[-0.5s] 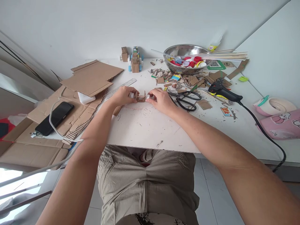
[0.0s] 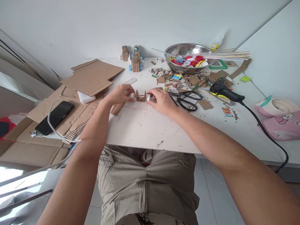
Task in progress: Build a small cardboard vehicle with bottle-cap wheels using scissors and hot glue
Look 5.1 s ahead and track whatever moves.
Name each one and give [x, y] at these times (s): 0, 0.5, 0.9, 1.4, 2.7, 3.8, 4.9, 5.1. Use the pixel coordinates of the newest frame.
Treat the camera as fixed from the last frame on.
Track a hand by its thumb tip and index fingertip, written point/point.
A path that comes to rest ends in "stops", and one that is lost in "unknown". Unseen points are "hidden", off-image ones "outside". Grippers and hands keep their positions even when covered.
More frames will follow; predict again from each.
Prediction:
corrugated cardboard strip with red print: [116, 108] [116, 108] [120, 103] [115, 91] [141, 78] [140, 81] [143, 77] [152, 68]
left hand: [133, 101]/[133, 94] [132, 99]/[131, 91] [125, 97]/[120, 90] [118, 83]/[115, 78] [138, 105]/[143, 93] [139, 102]/[141, 97] [141, 103]/[142, 95] [144, 102]/[142, 87]
right hand: [145, 102]/[143, 96] [147, 102]/[144, 91] [139, 108]/[137, 108] [140, 113]/[139, 116] [143, 88]/[142, 89] [143, 90]/[142, 93] [143, 87]/[145, 89] [149, 79]/[151, 82]

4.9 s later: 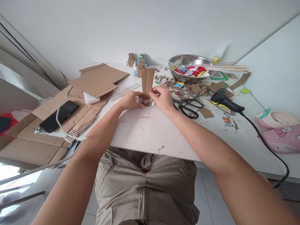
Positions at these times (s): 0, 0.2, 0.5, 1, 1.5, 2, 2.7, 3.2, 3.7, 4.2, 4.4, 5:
corrugated cardboard strip with red print: [148, 83] [157, 75] [154, 75] [154, 78] [153, 79] [154, 85] [155, 98] [155, 105] [154, 85] [156, 79] [159, 76] [157, 81]
left hand: [144, 108]/[145, 100] [147, 106]/[146, 92] [151, 87]/[147, 86] [154, 90]/[146, 90] [153, 91]/[143, 93] [150, 95]/[144, 96] [152, 91]/[149, 95] [160, 91]/[157, 98] [158, 89]/[155, 98] [160, 92]/[151, 101] [156, 88]/[149, 93] [156, 94]/[148, 96]
right hand: [147, 92]/[148, 94] [153, 85]/[155, 88] [150, 89]/[153, 91] [151, 91]/[156, 93] [151, 91]/[156, 95] [152, 94]/[157, 97] [156, 96]/[158, 99] [151, 90]/[155, 97] [153, 90]/[160, 95] [153, 89]/[153, 94] [153, 88]/[157, 94] [150, 94]/[157, 98]

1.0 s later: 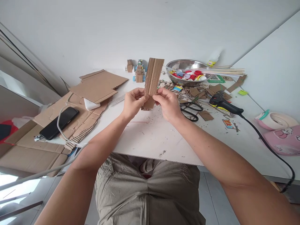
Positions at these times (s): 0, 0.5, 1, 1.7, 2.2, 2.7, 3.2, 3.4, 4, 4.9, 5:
corrugated cardboard strip with red print: [152, 83] [152, 85] [153, 90] [154, 102] [154, 110] [153, 90] [155, 85] [158, 81] [155, 86] [151, 81] [148, 83]
left hand: [153, 95]/[145, 95] [152, 96]/[142, 98] [149, 100]/[143, 101] [151, 96]/[148, 100] [158, 96]/[156, 102] [157, 94]/[154, 102] [158, 97]/[151, 106] [155, 94]/[148, 98] [155, 99]/[147, 101] [158, 99]/[156, 93] [153, 96]/[154, 95]
right hand: [150, 96]/[155, 98] [150, 96]/[155, 99] [151, 99]/[156, 101] [155, 101]/[157, 103] [150, 96]/[154, 101] [152, 95]/[159, 100] [152, 94]/[152, 99] [152, 93]/[157, 99] [149, 99]/[156, 103] [151, 100]/[148, 97] [152, 98]/[149, 95]

